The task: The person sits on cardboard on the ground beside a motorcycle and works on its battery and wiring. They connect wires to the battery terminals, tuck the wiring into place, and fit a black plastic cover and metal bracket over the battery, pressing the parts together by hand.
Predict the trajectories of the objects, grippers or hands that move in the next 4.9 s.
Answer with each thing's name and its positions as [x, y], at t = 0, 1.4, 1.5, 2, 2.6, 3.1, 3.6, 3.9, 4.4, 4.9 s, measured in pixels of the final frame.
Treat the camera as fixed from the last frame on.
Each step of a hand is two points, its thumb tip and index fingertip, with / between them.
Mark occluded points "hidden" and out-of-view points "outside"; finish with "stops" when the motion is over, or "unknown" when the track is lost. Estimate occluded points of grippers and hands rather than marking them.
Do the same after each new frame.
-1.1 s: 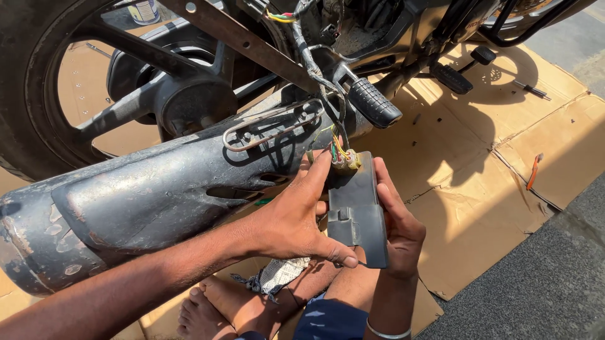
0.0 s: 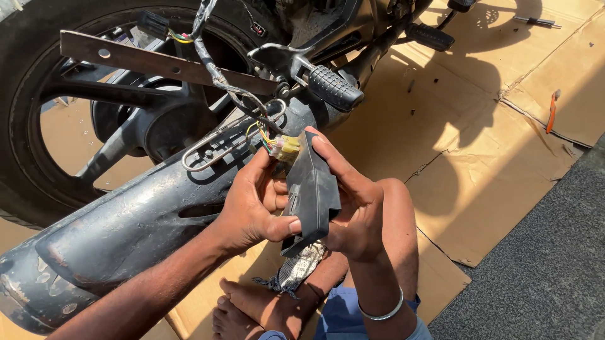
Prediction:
black plastic module with cover: [310, 194] [285, 207] [282, 209] [286, 207] [280, 190] [266, 203] [286, 183] [284, 192] [286, 187] [300, 187]
wiring harness with connectors: [263, 118] [253, 121] [251, 123] [250, 124] [239, 120] [231, 116] [237, 107] [238, 116] [234, 112] [235, 119]
left hand: [299, 223]/[301, 145] [274, 156]/[295, 150] [273, 157]/[296, 155] [273, 151]/[291, 166] [265, 149]/[285, 170] [262, 153]/[276, 157] [269, 146]/[279, 147] [269, 155]/[278, 153] [268, 154]/[273, 158] [292, 222]/[283, 171]
right hand: [315, 230]/[319, 141] [265, 226]/[296, 185] [266, 227]/[289, 185] [259, 225]/[288, 181] [253, 205]/[273, 151] [231, 275]/[254, 178] [256, 220]/[281, 128] [246, 240]/[284, 128] [257, 228]/[280, 126] [305, 210]/[302, 131]

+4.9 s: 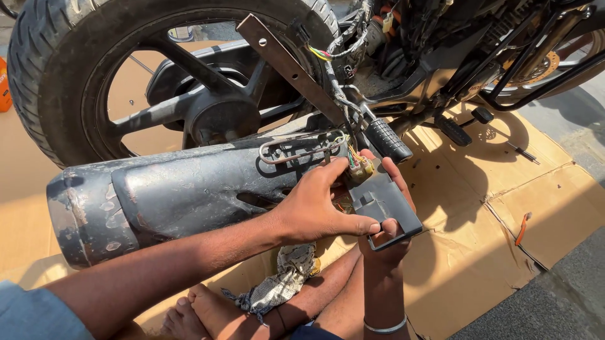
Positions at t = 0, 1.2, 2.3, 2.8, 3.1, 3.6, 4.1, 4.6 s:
black plastic module with cover: [381, 203] [383, 205] [387, 175] [332, 161] [321, 164] [315, 175] [307, 171] [322, 168]
wiring harness with connectors: [347, 127] [354, 133] [357, 118] [340, 103] stops
left hand: [373, 230]/[361, 185] [371, 224]/[373, 174] [364, 170]/[373, 163] [301, 189]/[339, 116] [288, 170]/[313, 130] [288, 172]/[290, 150] [253, 160]/[267, 142] [280, 145]/[268, 121]
right hand: [392, 223]/[387, 158] [411, 237]/[387, 164] [364, 193]/[402, 148] [328, 182]/[353, 128] [322, 181]/[335, 136] [327, 188]/[338, 144] [321, 179]/[332, 141] [328, 187]/[343, 142]

